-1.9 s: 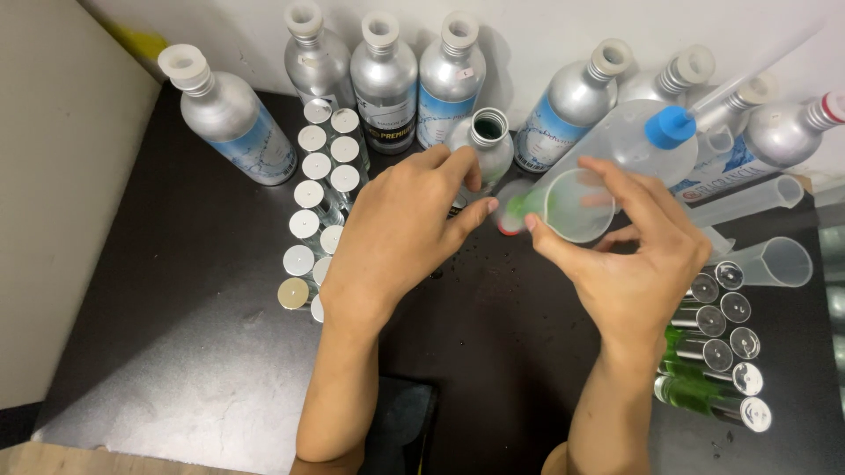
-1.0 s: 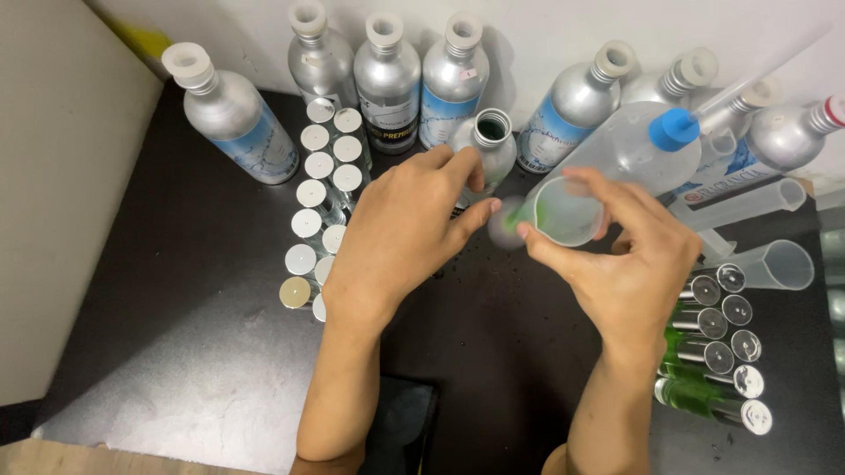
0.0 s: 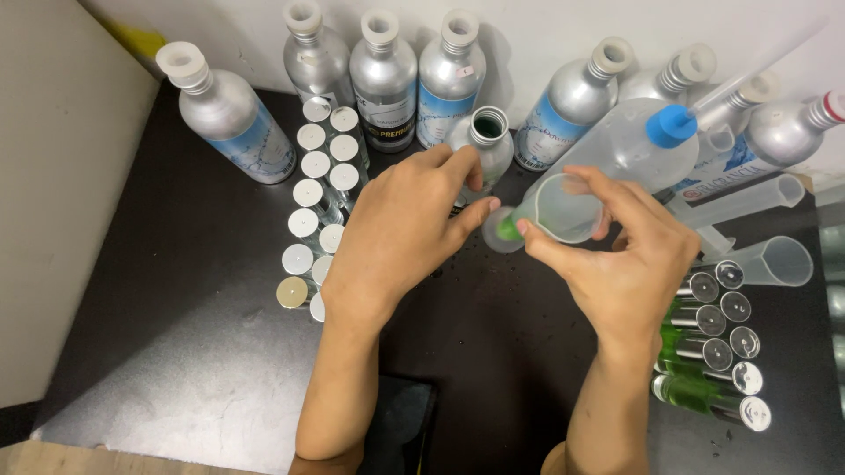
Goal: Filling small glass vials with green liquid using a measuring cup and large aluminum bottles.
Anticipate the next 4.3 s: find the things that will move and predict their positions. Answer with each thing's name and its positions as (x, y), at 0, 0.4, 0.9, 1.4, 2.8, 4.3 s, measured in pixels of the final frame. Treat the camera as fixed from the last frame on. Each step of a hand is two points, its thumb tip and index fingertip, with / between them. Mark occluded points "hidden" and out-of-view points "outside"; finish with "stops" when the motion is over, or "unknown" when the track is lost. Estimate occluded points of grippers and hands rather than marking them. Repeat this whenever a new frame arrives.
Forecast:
clear plastic measuring cup: (549, 214) (553, 210) (555, 211) (550, 217) (551, 211) (562, 272)
left hand: (491, 206)/(469, 189) (491, 207)/(469, 190) (488, 206)/(463, 190) (488, 205)/(463, 190) (488, 209)/(460, 190) (481, 279)/(429, 262)
right hand: (525, 210)/(568, 172) (526, 211)/(574, 167) (531, 207)/(581, 167) (522, 215)/(570, 173) (527, 215)/(570, 171) (538, 301)/(568, 235)

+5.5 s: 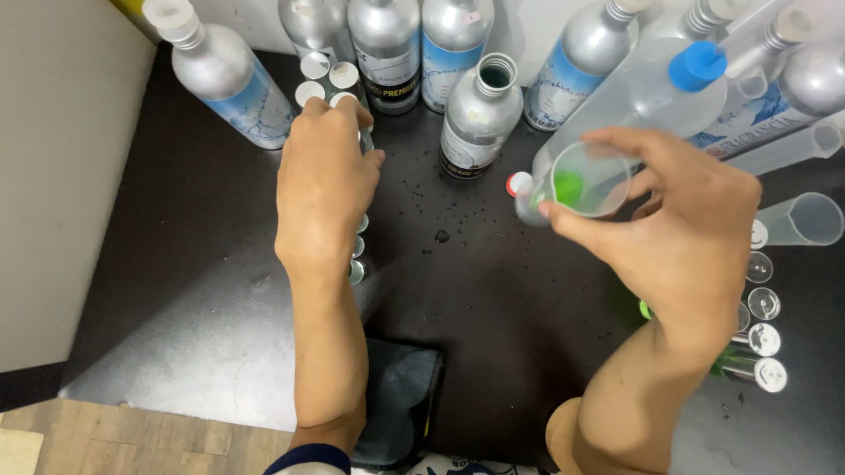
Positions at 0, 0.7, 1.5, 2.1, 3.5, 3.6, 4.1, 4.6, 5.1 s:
clear plastic measuring cup: (574, 187) (570, 194) (602, 177) (602, 173) (567, 167) (574, 162) (571, 160) (575, 151) (569, 153)
left hand: (373, 157)/(359, 124) (408, 161)/(396, 133) (492, 147)/(478, 126) (499, 162)/(483, 139) (489, 158)/(471, 134) stops
right hand: (553, 201)/(592, 145) (545, 206)/(595, 148) (574, 168)/(648, 122) (569, 171)/(634, 121) (540, 167)/(597, 120) (549, 163)/(600, 113) (547, 165)/(596, 110) (547, 160)/(594, 107) (543, 161)/(588, 108)

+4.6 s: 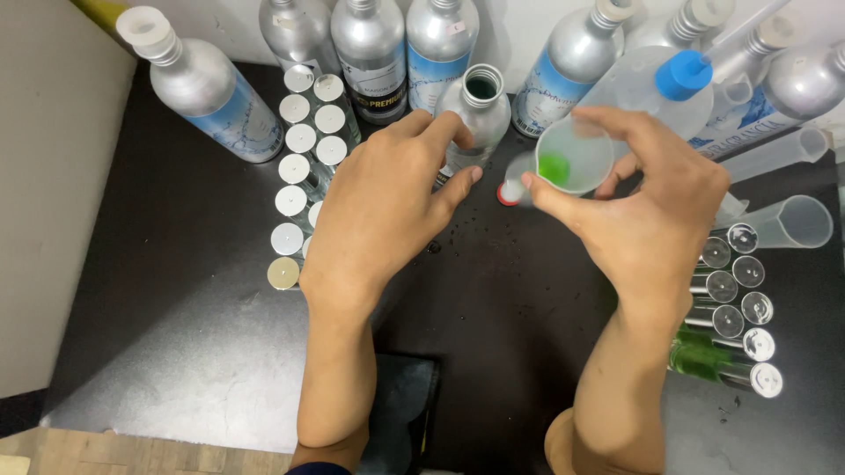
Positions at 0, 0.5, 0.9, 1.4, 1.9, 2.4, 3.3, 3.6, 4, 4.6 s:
clear plastic measuring cup: (561, 162) (556, 164) (545, 171) (552, 162) (555, 159) (552, 164) (551, 161) (547, 166) (549, 166) (553, 161)
right hand: (534, 171)/(579, 118) (530, 172)/(573, 119) (520, 183)/(568, 130) (524, 173)/(578, 119) stops

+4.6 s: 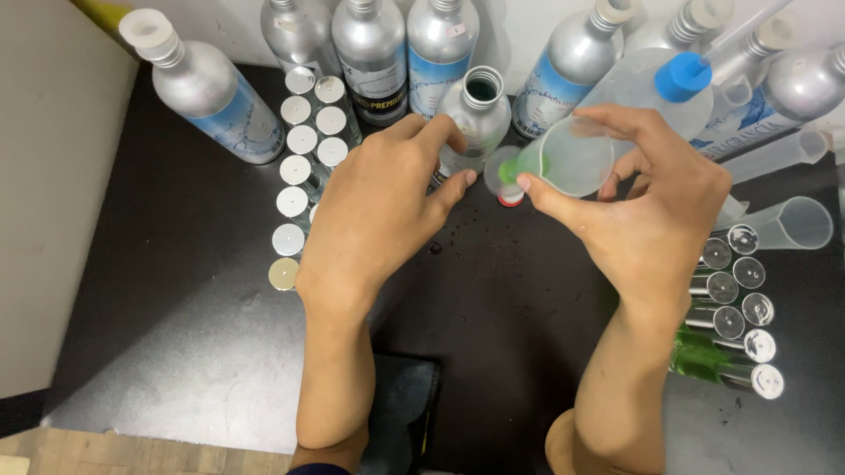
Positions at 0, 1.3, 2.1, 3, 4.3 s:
clear plastic measuring cup: (553, 162) (540, 161) (535, 159) (551, 177) (535, 248)
left hand: (470, 177)/(451, 156) (468, 178)/(449, 156) (468, 178)/(449, 156) (410, 158)/(384, 131) (328, 182)/(364, 158)
right hand: (524, 172)/(585, 121) (510, 166)/(569, 115) (506, 166)/(564, 114) (523, 181)/(581, 127) (549, 279)/(545, 233)

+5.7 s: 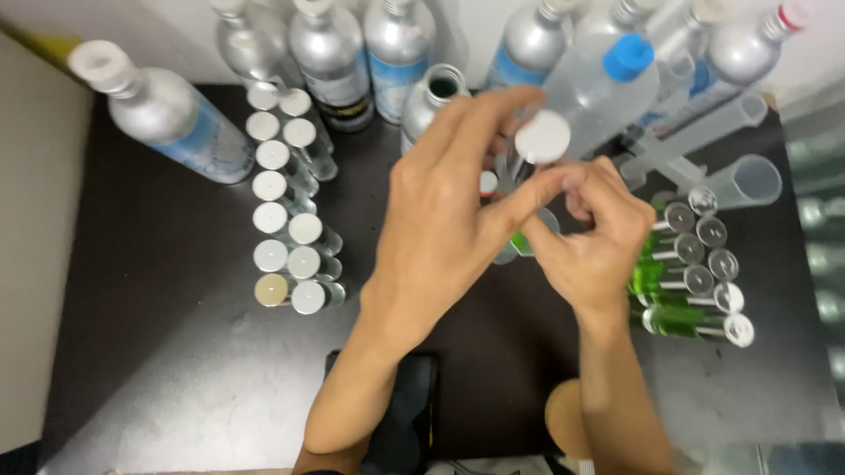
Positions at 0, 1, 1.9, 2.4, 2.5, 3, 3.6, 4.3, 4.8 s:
clear plastic measuring cup: (528, 235) (528, 235) (528, 235) (528, 235) (528, 235) (528, 235) (528, 235) (609, 189) (643, 179)
small glass vial: (523, 169) (484, 167) (483, 174) (480, 168) (478, 166) (477, 164) (479, 166) (507, 169) (521, 180)
silver vial cap: (541, 139) (538, 136) (549, 162) (602, 189) (603, 197) hidden hidden hidden hidden
left hand: (572, 177)/(539, 105) (514, 191)/(524, 143) (501, 205)/(509, 176) (518, 201)/(509, 155) (517, 200)/(508, 152) (511, 197)/(507, 154) (519, 198)/(508, 156) (542, 202)/(535, 159) (555, 217)/(552, 161)
right hand: (539, 188)/(550, 203) (506, 174)/(553, 158) (527, 187)/(569, 143) (593, 217)/(597, 160) (592, 229)/(592, 185) (548, 241)/(533, 217) (521, 278)/(517, 207) (559, 234)/(659, 120) (597, 180)/(666, 114)

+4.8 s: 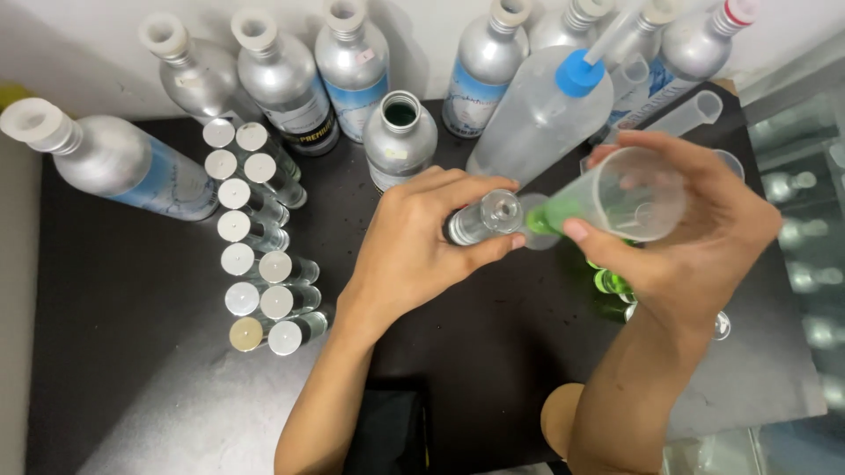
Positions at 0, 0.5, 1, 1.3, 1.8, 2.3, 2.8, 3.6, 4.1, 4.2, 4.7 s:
clear plastic measuring cup: (607, 203) (622, 193) (612, 187) (613, 186) (616, 186) (623, 183) (625, 183) (632, 186) stops
small glass vial: (483, 219) (514, 211) (527, 221) stops
left hand: (525, 244)/(516, 188) (554, 225)/(539, 168) (572, 234)/(552, 180) (571, 236)/(551, 182) (564, 234)/(545, 184) (564, 235)/(544, 187) (567, 236)/(547, 187) (574, 239)/(552, 187) (574, 242)/(551, 187) stops
right hand: (563, 205)/(623, 138) (549, 201)/(666, 148) (573, 169)/(622, 137) (587, 159)/(614, 135) (593, 167)/(602, 139) (591, 184)/(599, 143) (590, 181)/(597, 140) (596, 175)/(602, 143) (599, 175)/(598, 146) (600, 176)/(597, 144) (602, 180)/(591, 143)

